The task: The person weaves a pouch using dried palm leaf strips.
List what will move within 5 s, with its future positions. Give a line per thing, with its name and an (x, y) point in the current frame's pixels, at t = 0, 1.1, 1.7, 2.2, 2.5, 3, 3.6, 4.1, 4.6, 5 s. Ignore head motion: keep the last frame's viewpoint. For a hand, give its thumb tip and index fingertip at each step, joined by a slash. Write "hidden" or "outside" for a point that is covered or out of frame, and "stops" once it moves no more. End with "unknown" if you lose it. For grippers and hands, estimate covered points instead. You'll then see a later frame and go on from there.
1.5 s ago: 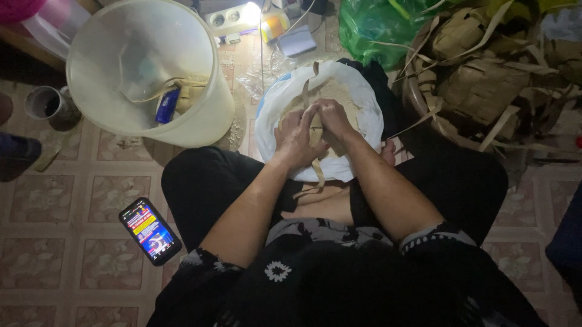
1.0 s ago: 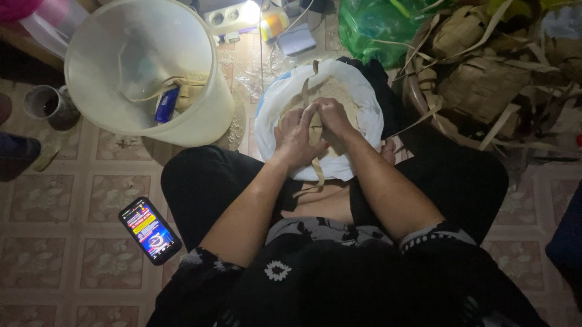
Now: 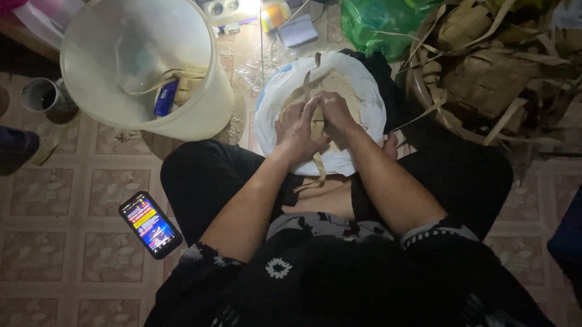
right hand: (321, 98)/(310, 103) (319, 100)/(309, 105) (318, 102)/(307, 105) (325, 91)/(320, 93) (322, 102)/(315, 106) (320, 83)/(317, 81) (328, 106)/(330, 102) (342, 65)/(335, 64) (315, 123)/(319, 105) (321, 108)/(327, 101)

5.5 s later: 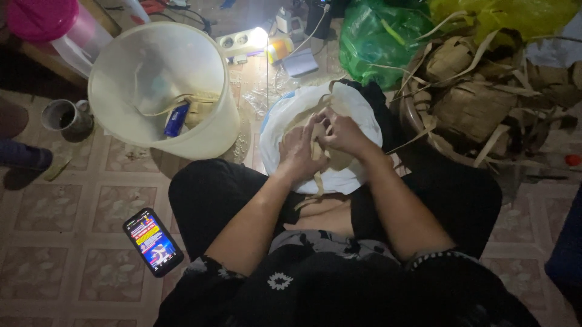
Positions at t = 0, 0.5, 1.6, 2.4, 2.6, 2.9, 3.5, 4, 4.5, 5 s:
right hand: (319, 139)/(319, 122) (316, 127)/(322, 134) (315, 149)/(309, 143) (329, 107)/(324, 110) (309, 151)/(313, 139) (322, 125)/(322, 118) (331, 102)/(324, 105) (323, 126)/(321, 132) (335, 92)/(326, 96) (320, 133)/(320, 138)

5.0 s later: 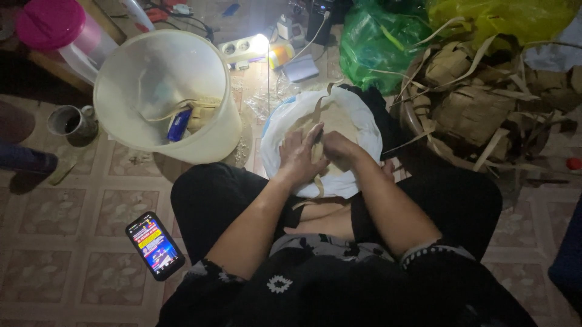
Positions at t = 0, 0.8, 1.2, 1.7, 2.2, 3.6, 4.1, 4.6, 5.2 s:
right hand: (321, 137)/(321, 142) (332, 103)/(328, 106) (318, 144)/(323, 156) (328, 105)/(328, 107) (325, 130)/(328, 129) (326, 145)/(327, 141) stops

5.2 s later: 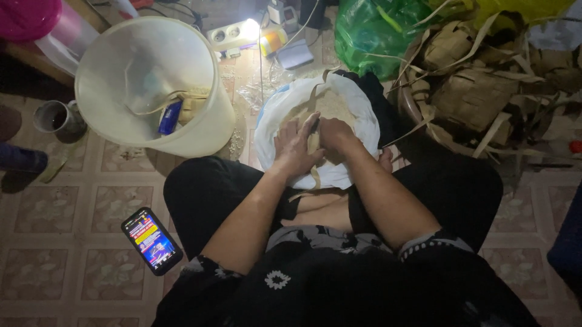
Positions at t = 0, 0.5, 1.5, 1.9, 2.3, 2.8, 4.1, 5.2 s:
right hand: (321, 136)/(322, 134) (316, 131)/(323, 133) (315, 129)/(323, 134) (314, 130)/(322, 135) (315, 130)/(322, 134) (315, 133)/(321, 136) (313, 130)/(321, 134) (331, 102)/(330, 99)

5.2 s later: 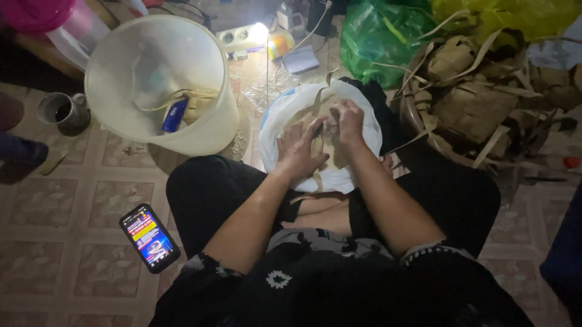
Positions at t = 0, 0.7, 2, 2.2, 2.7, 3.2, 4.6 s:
right hand: (334, 107)/(334, 103) (320, 122)/(316, 126) (329, 114)/(322, 120) (342, 98)/(341, 97) (347, 86)/(333, 94) (316, 123)/(312, 125) (360, 84)/(356, 87)

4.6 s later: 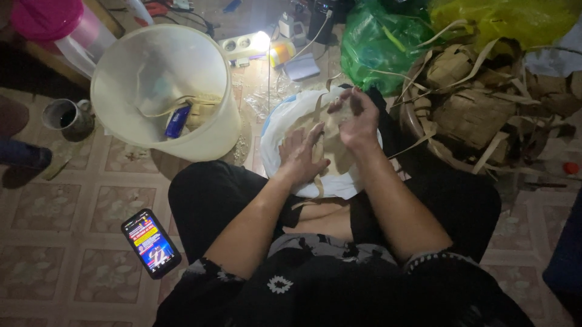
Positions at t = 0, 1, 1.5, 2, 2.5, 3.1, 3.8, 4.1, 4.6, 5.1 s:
right hand: (358, 91)/(355, 95) (345, 95)/(343, 100) (341, 106)/(333, 109) (331, 136)/(334, 112) (345, 91)/(333, 99) (320, 121)/(316, 123) (339, 101)/(332, 104) (319, 125)/(313, 135) (338, 99)/(329, 106) (332, 109)/(328, 106)

